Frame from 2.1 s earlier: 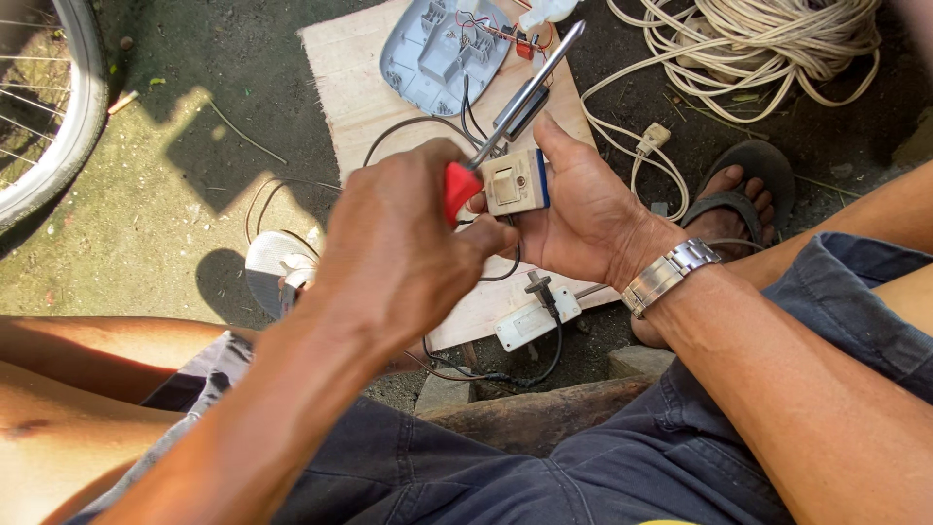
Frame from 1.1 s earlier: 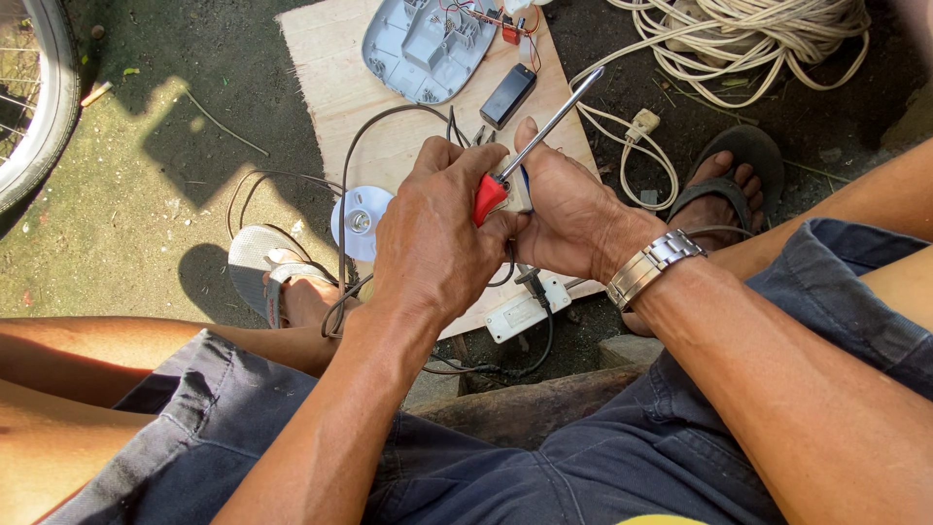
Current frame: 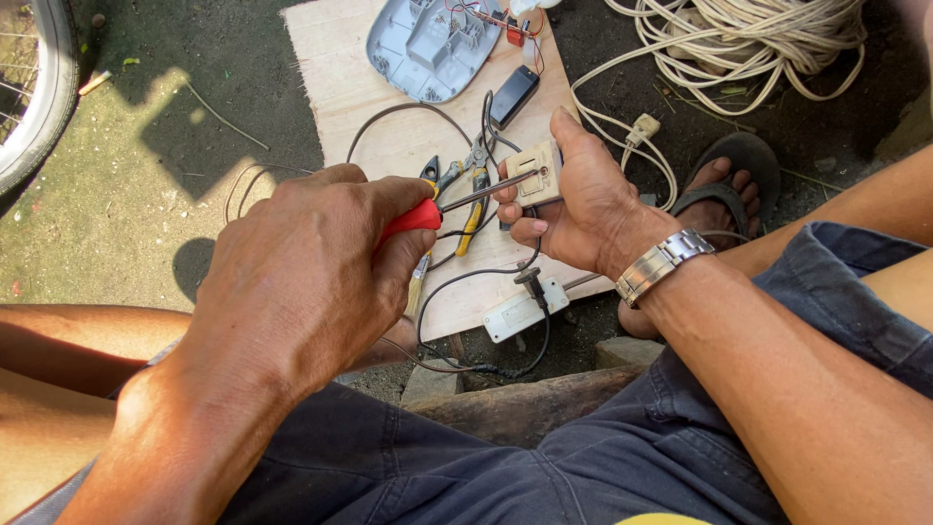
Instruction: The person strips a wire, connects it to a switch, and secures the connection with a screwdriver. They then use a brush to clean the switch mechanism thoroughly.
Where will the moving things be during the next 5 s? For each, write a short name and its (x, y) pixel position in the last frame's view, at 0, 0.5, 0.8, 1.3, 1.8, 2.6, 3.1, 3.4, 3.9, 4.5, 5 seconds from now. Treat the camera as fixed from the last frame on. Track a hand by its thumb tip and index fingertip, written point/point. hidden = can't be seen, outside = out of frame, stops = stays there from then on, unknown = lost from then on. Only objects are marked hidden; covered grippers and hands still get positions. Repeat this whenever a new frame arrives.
red-handled screwdriver: (445, 209) (447, 208) (446, 213) (446, 220) (446, 216) (440, 217) (439, 223) (438, 225) (445, 232) (447, 199) (421, 193)
beige switch cover: (534, 174) (531, 175) (527, 182) (523, 186) (521, 187) (519, 186) (518, 185) (517, 184) (520, 178) (520, 161) (518, 170)
left hand: (432, 230)/(424, 209) (432, 237)/(424, 207) (420, 251)/(398, 202) (433, 231)/(395, 248) (431, 231)/(390, 244) (399, 215)/(380, 256) (412, 224)/(391, 261) (440, 243)/(403, 251) (440, 274)/(405, 249) (452, 249)/(424, 256) (430, 240)/(398, 254)
right hand: (566, 109)/(504, 169) (561, 105)/(502, 168) (551, 107)/(506, 161) (541, 112)/(500, 171) (556, 109)/(502, 162) (564, 99)/(493, 168) (561, 101)/(493, 162) (557, 101)/(488, 159) (555, 93)/(487, 163) (549, 83)/(485, 142) (533, 84)/(494, 140)

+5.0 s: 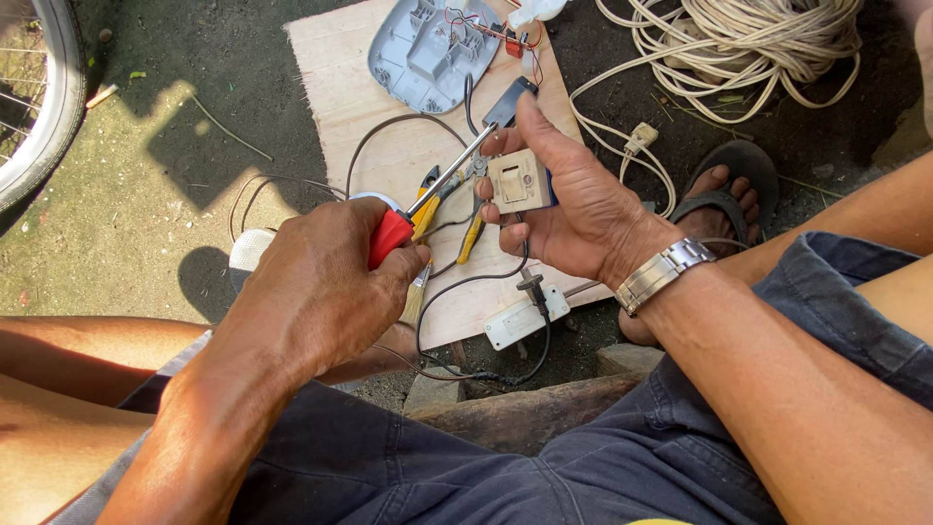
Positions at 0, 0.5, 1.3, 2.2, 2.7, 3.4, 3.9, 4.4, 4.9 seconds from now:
red-handled screwdriver: (420, 204) (416, 182) (476, 157) (447, 147) (386, 128) (395, 111) (371, 139) (388, 155) (398, 165)
beige switch cover: (516, 181) (528, 202) (546, 215) (529, 195) (520, 183) (507, 168) (516, 161) (518, 153) (530, 151)
blue switch base with black wire: (551, 187) hidden hidden hidden hidden (524, 183) (528, 186) (537, 174) (561, 163)
left hand: (429, 251)/(398, 265) (440, 225)/(411, 254) (504, 177)/(501, 182) (466, 175)/(459, 178) (403, 147)/(400, 154) (406, 129)/(404, 138) (381, 148)/(361, 154) (386, 162)/(376, 161) (549, 184)/(532, 113)
right hand: (530, 97)/(492, 152) (506, 153)/(499, 177) (529, 170)/(519, 193) (566, 157)/(560, 164) (526, 142)/(503, 154) (521, 136)/(493, 133) (529, 125)/(502, 126) (547, 108)/(511, 128) (562, 109)/(522, 127)

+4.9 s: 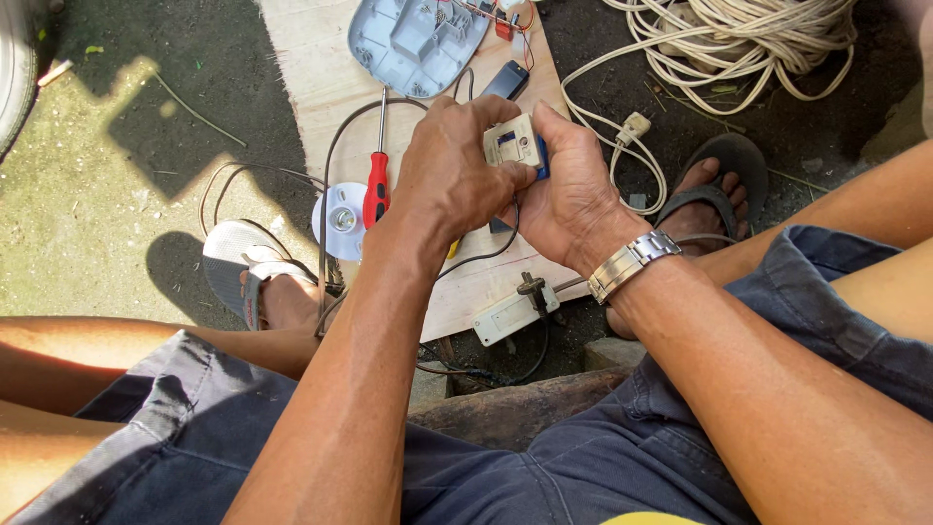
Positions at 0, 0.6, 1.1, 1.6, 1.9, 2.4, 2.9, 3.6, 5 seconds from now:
beige switch cover: (510, 144) (440, 90) (437, 95) (428, 93) (426, 99) (433, 111) (344, 143) (467, 153) (463, 174)
blue switch base with black wire: (541, 156) (525, 148) (528, 148) (530, 146) (529, 146) (541, 147) (554, 147) (576, 151) (549, 139)
yellow-handled paintbrush: (375, 244) (375, 244) (375, 244) (375, 244) (375, 244) (375, 244) (375, 244) (375, 244) (400, 233)
left hand: (529, 178)/(512, 106) (412, 75)/(466, 107) (397, 82)/(452, 102) (388, 84)/(444, 101) (384, 87)/(443, 107) (372, 90)/(436, 120) (318, 116)/(336, 127) (474, 180)/(443, 153) (409, 203)/(382, 202)
right hand: (542, 101)/(502, 120) (556, 105)/(502, 132) (553, 104)/(497, 132) (555, 104)/(502, 131) (552, 110)/(503, 131) (571, 102)/(525, 131) (589, 95)/(541, 128) (621, 101)/(573, 138) (581, 92)/(526, 122)

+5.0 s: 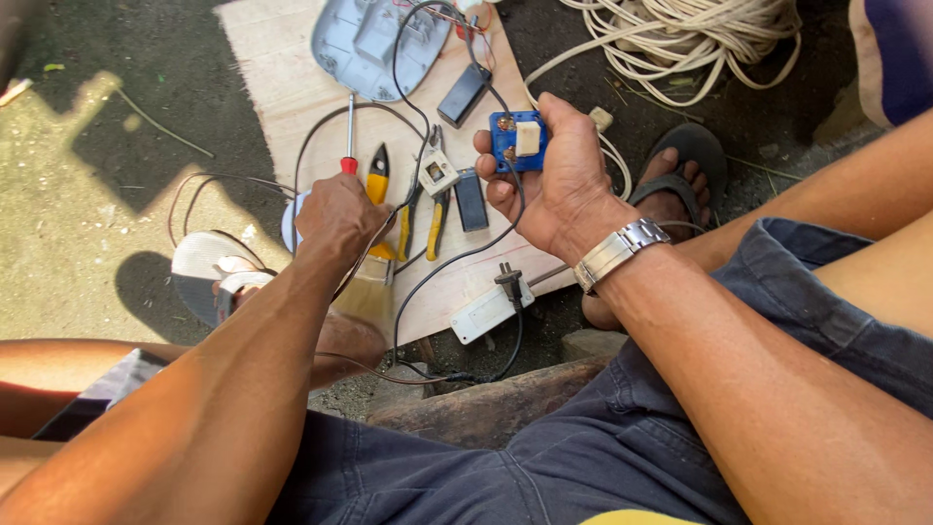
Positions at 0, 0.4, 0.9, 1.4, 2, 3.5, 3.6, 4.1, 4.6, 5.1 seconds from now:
blue switch base with black wire: (519, 140) (509, 134) (486, 119) (479, 113) (468, 104) (478, 112) (480, 109) (491, 96) (481, 109) (479, 97)
yellow-handled paintbrush: (372, 241) (307, 158) (182, 82) (218, 55) (329, 88) (300, 112) (329, 136) (341, 102) (347, 125) (350, 146)
left hand: (384, 208)/(356, 208) (303, 131)/(298, 142) (96, 23)/(116, 43) outside/(123, 0) (329, 25)/(325, 36) (386, 36)/(388, 39) (382, 81)/(375, 79) (363, 25)/(359, 33) (387, 46)/(370, 42) (340, 66)/(340, 95)
right hand: (548, 93)/(495, 124) (533, 78)/(484, 111) (504, 61)/(463, 92) (487, 79)/(456, 92) (471, 78)/(444, 68) (492, 71)/(447, 84) (500, 68)/(453, 81) (516, 59)/(465, 73) (492, 65)/(453, 66) (497, 61)/(468, 57)

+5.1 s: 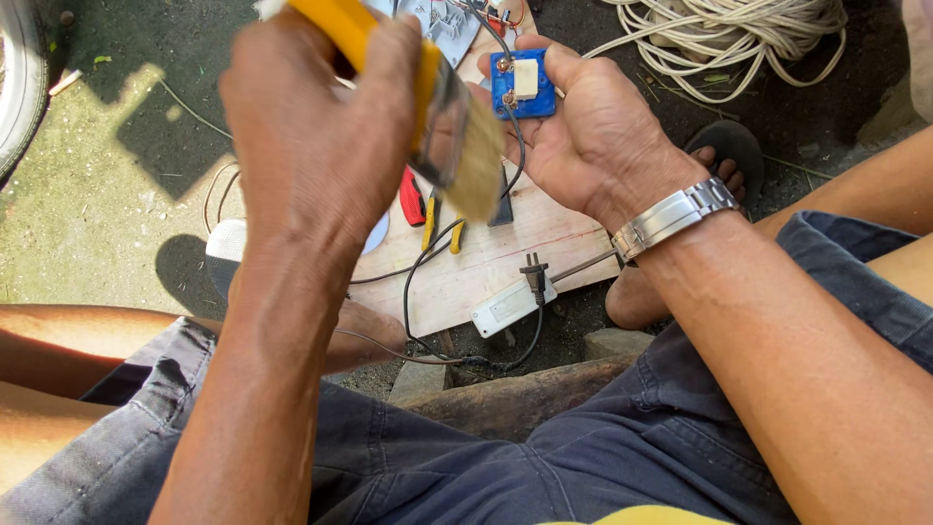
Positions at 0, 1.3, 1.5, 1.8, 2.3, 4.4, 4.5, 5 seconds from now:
blue switch base with black wire: (522, 83) (514, 96) (508, 74) (508, 85) (511, 87) (475, 105) (476, 107) (470, 112)
yellow-handled paintbrush: (423, 99) (409, 36) (431, 107) (442, 109) (435, 92) (383, 48) (356, 34) (321, 39)
left hand: (393, 38)/(389, 71) outside/(312, 39) (382, 16)/(386, 54) (408, 22)/(395, 56) (418, 11)/(420, 58) outside outside outside
right hand: (544, 46)/(513, 41) (526, 47)/(490, 18) (529, 29)/outside (528, 42)/(496, 6) (538, 42)/(509, 23) (499, 69)/(472, 38) (497, 76)/(471, 44) (488, 93)/(471, 54)

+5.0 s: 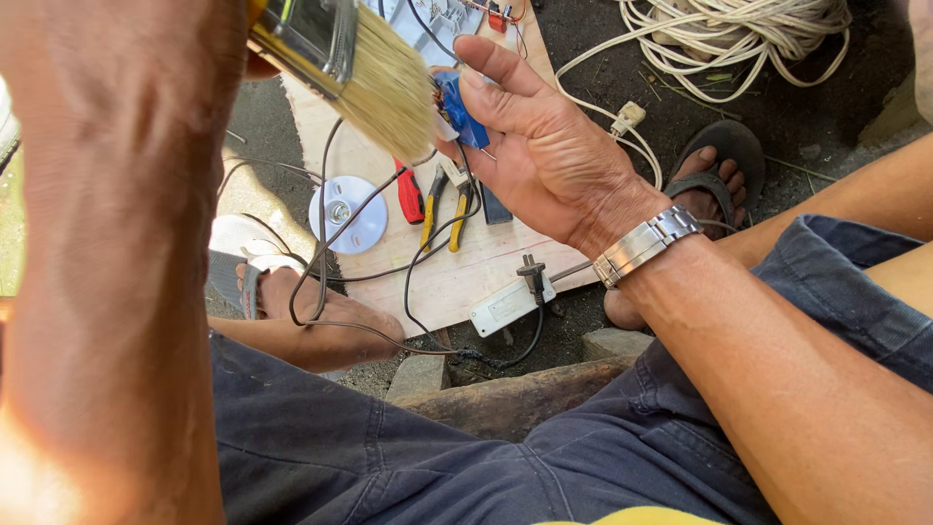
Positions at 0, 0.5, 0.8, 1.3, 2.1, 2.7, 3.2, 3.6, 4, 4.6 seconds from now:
blue switch base with black wire: (461, 108) (468, 126) (474, 130) (484, 133) (486, 127) (486, 111) (493, 107) (505, 94) (506, 76) hidden
yellow-handled paintbrush: (306, 36) (361, 65) (362, 59) (396, 84) (415, 91) (394, 53) (453, 120) (455, 111) (453, 77) (470, 46)
left hand: outside outside outside/(308, 9) outside/(322, 19) outside/(335, 31) outside (410, 21)/(399, 62) (444, 19)/(419, 60) outside/(438, 25) outside/(436, 24)
right hand: (478, 88)/(461, 49) (477, 105)/(461, 74) (478, 104)/(467, 82) (484, 93)/(470, 74) (486, 85)/(473, 66) (496, 76)/(475, 64) (504, 63)/(466, 52) (511, 56)/(467, 50) (518, 56)/(477, 58) (527, 59)/(483, 54)

